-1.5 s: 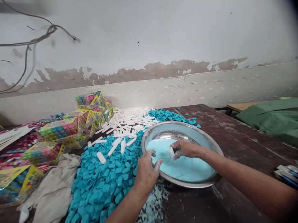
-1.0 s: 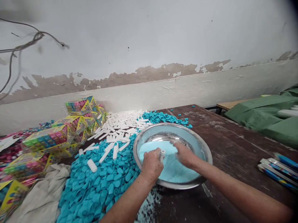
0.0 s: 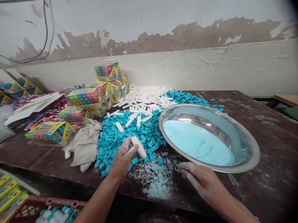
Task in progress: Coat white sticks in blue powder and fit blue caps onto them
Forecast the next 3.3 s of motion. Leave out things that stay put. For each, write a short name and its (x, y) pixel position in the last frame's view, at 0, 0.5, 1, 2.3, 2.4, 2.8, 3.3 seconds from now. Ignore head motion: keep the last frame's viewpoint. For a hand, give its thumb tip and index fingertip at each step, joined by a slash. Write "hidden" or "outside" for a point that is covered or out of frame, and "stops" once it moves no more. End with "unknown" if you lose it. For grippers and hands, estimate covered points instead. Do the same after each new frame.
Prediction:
white plastic stick: (139, 147) (137, 163) (140, 167) (154, 180) (155, 181) (131, 171) (138, 174)
blue plastic cap: hidden hidden (161, 165) (160, 177) (159, 178) (136, 164) (140, 166)
left hand: (140, 143)/(139, 142) (139, 158)/(140, 158) (142, 163)/(144, 164) unknown
right hand: (185, 173)/(177, 169) (163, 162)/(160, 161) (165, 164)/(159, 162) (159, 178)/(164, 180) (157, 179)/(162, 181) (155, 158)/(154, 156) (154, 175)/(150, 173)

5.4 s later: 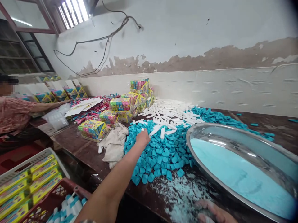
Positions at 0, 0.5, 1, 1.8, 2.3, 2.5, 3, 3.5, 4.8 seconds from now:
white plastic stick: (143, 130) (181, 188) (232, 171) (221, 169) (215, 167) (223, 169) (216, 167) (232, 159) (149, 170)
left hand: (150, 135)/(147, 131) (183, 186)/(180, 190) (206, 163)/(200, 168) (209, 165)/(205, 168) (211, 166)/(207, 167) (210, 166)/(206, 167) (208, 165)/(202, 171) (230, 161)/(227, 160) (152, 166)/(150, 164)

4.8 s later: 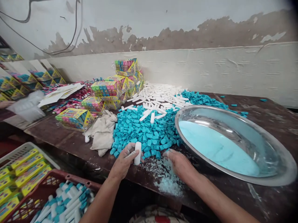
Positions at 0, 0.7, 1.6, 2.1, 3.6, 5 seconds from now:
white plastic stick: (137, 154) (131, 158) (154, 171) (122, 157) (131, 159) (144, 166)
left hand: (141, 149)/(140, 148) (133, 154)/(134, 153) (160, 170)/(163, 170) (124, 154)/(125, 150) (132, 158)/(133, 153) (145, 163)/(148, 160)
right hand: (168, 156)/(163, 158) (154, 153)/(152, 154) (168, 168)/(166, 167) (160, 164)/(158, 163) (158, 161)/(158, 162) (157, 149)/(157, 146)

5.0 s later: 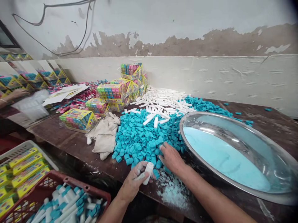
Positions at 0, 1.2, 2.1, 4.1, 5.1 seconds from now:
white plastic stick: (148, 173) (165, 198) (169, 206) hidden hidden
white plastic stick: (148, 121) (148, 121) (148, 121) (154, 133) (202, 187)
blue plastic cap: hidden (175, 198) (177, 205) hidden hidden
left hand: (149, 171)/(152, 167) (163, 201)/(162, 197) (170, 220)/(165, 221) (154, 135)/(155, 136) (201, 189)/(199, 185)
right hand: (161, 155)/(160, 152) (177, 198)/(181, 204) (191, 212)/(178, 205) (181, 175)/(176, 159) (211, 198)/(201, 188)

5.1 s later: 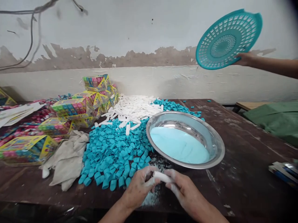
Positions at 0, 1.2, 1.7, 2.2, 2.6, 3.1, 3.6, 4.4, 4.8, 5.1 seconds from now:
white plastic stick: (162, 177) (172, 148) (165, 147) (169, 144) (172, 141) (175, 137) (153, 137) (118, 172) (121, 174) (127, 178)
left hand: (159, 180)/(160, 176) (162, 148)/(162, 149) (162, 148)/(162, 150) (162, 148)/(161, 151) (160, 145)/(158, 146) (172, 140)/(173, 140) (154, 137)/(153, 134) (122, 167)/(124, 166) (126, 172)/(129, 169) (132, 178)/(135, 178)
right hand: (169, 184)/(162, 178) (180, 149)/(176, 151) (170, 152)/(168, 153) (166, 148)/(168, 149) (176, 147)/(175, 146) (185, 144)/(174, 131) (180, 145)/(177, 144) (147, 156)/(143, 157) (144, 157)/(141, 159) (140, 168)/(140, 169)

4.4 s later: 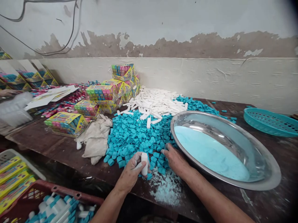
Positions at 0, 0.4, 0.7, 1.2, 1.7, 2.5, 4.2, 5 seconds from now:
white plastic stick: (144, 164) (148, 166) (154, 173) (161, 181) (165, 183) (139, 174) hidden hidden
blue plastic cap: hidden hidden (166, 166) (170, 178) (171, 181) (144, 167) hidden hidden
left hand: (147, 159)/(147, 159) (152, 166)/(152, 163) (158, 174)/(160, 174) (168, 188)/(162, 183) (163, 185)/(163, 179) (148, 173)/(144, 174) outside/(44, 215) (151, 124)/(148, 123)
right hand: (168, 154)/(163, 154) (165, 154)/(162, 155) (168, 166)/(165, 166) (170, 178)/(171, 180) (171, 180)/(175, 184) (171, 159)/(170, 163) unknown

